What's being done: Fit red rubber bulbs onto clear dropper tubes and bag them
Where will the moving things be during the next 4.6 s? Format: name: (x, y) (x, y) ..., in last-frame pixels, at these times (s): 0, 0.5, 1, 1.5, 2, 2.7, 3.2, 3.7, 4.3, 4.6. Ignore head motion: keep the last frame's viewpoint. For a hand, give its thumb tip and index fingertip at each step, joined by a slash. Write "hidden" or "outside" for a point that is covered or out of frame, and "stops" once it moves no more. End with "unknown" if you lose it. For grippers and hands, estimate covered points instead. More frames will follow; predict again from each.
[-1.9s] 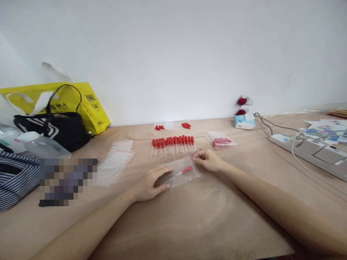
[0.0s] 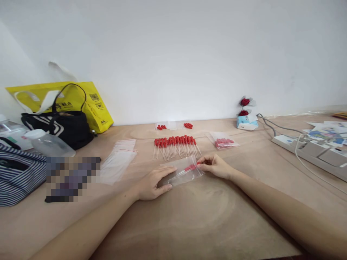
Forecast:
clear dropper with red bulb: (191, 168) (185, 173) stops
clear dropper with red bulb: hidden (196, 146) (206, 148) (208, 156) (192, 169) (186, 176) stops
clear dropper with red bulb: hidden hidden hidden hidden hidden (194, 145) (194, 146) (198, 146) (201, 154) (190, 161)
right hand: (197, 166)/(197, 166) (198, 154)/(200, 154) (202, 146)/(202, 138) (207, 153)/(213, 146) (198, 168)/(199, 168) (197, 173)/(199, 173) (194, 144)/(195, 142) (195, 144)/(196, 140) (205, 151)/(207, 147) (196, 156)/(198, 156)

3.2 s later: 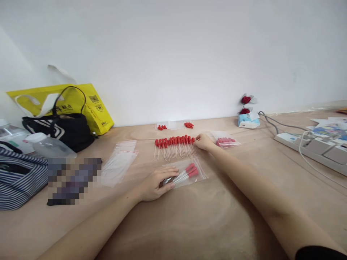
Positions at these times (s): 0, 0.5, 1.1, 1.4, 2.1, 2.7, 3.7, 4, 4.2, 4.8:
clear dropper with red bulb: (194, 146) (199, 146) (202, 154) (191, 162) (183, 168) (183, 168) (183, 168) (183, 168) hidden hidden
clear dropper with red bulb: hidden hidden hidden hidden (193, 146) (193, 147) (205, 154) (192, 162) (187, 165) (183, 167)
right hand: (194, 144)/(195, 142) (196, 144)/(196, 140) (206, 150)/(208, 146) (197, 156)/(199, 156) (196, 157)/(197, 160) (188, 147)/(192, 146) (207, 148)/(208, 146) (198, 157)/(202, 153) (194, 161)/(197, 159) (191, 162)/(189, 164)

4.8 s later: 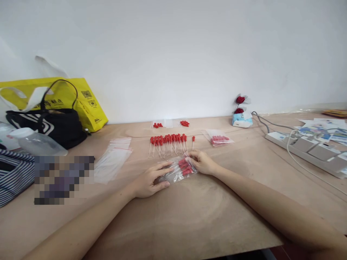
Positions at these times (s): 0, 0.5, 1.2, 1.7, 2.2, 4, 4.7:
clear zip bag: (178, 169) (178, 168) (178, 168) (178, 169) (178, 169) (207, 141) (207, 139)
clear zip bag: hidden hidden hidden hidden (117, 153) (140, 148) (176, 173)
right hand: (186, 160)/(185, 162) (189, 156)/(194, 162) (188, 164)/(192, 155) (185, 162)/(188, 156) (190, 158)/(193, 155) (205, 144)/(210, 145) (194, 138)/(196, 130)

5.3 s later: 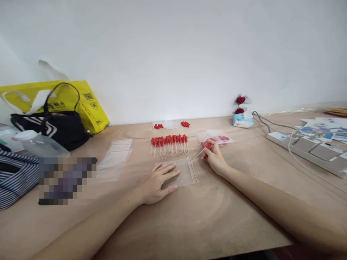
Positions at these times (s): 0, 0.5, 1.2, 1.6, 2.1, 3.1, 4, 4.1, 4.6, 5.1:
clear dropper with red bulb: (200, 152) (186, 163) (181, 171) stops
clear dropper with red bulb: hidden hidden hidden (187, 144) (187, 143) (206, 153) (184, 164) (182, 164) stops
left hand: (176, 187)/(180, 172) (174, 181)/(179, 164) (167, 182)/(171, 161) (170, 184)/(176, 172) stops
right hand: (204, 147)/(207, 142) (194, 161)/(193, 159) (191, 168)/(188, 170) (194, 150)/(196, 152) (182, 137)/(183, 138) (213, 140)/(214, 145) (194, 161)/(194, 159) (193, 161)/(193, 160) (194, 152)/(191, 153) (185, 140)/(185, 139)

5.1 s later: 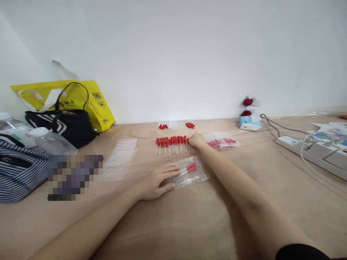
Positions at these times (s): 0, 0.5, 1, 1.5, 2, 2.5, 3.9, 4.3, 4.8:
clear dropper with red bulb: (191, 145) (206, 146) (209, 156) (216, 154) (201, 162) (190, 175) stops
clear dropper with red bulb: hidden hidden hidden hidden hidden (190, 145) hidden (212, 153) (200, 157)
right hand: (190, 141)/(190, 140) (210, 136)/(209, 133) (215, 149)/(216, 147) (224, 146)/(225, 144) (209, 156)/(210, 154) (198, 174)/(196, 174) unknown

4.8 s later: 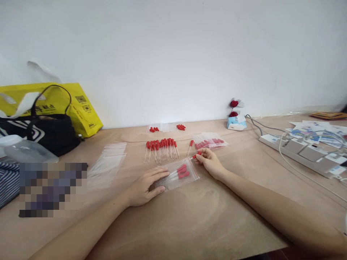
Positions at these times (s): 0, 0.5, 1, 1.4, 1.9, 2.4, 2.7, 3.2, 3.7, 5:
clear zip bag: (177, 174) (177, 174) (177, 174) (177, 175) (177, 174) (177, 174) (177, 174) (177, 174) (177, 173) (188, 154)
clear dropper with red bulb: (190, 160) (179, 168) (177, 170) (177, 170) (177, 170) (177, 170) hidden hidden hidden hidden
clear dropper with red bulb: (190, 147) (190, 147) (190, 147) (188, 147) (201, 149) (192, 158) (183, 164) (177, 167) (176, 167) hidden
left hand: (164, 188)/(171, 174) (164, 188)/(170, 173) (164, 188)/(170, 173) (164, 189)/(170, 174) (164, 189)/(170, 174) (164, 188)/(170, 172) (164, 189)/(170, 172) (164, 188)/(171, 172) (164, 188)/(171, 172) (153, 170)/(155, 161)
right hand: (195, 154)/(199, 152) (187, 165)/(187, 162) (189, 160)/(190, 163) (191, 146)/(188, 148) (210, 147)/(206, 147) (198, 159)/(192, 160) (192, 163)/(188, 161) (184, 162)/(184, 162) (186, 157)/(184, 162) (199, 145)/(203, 147)

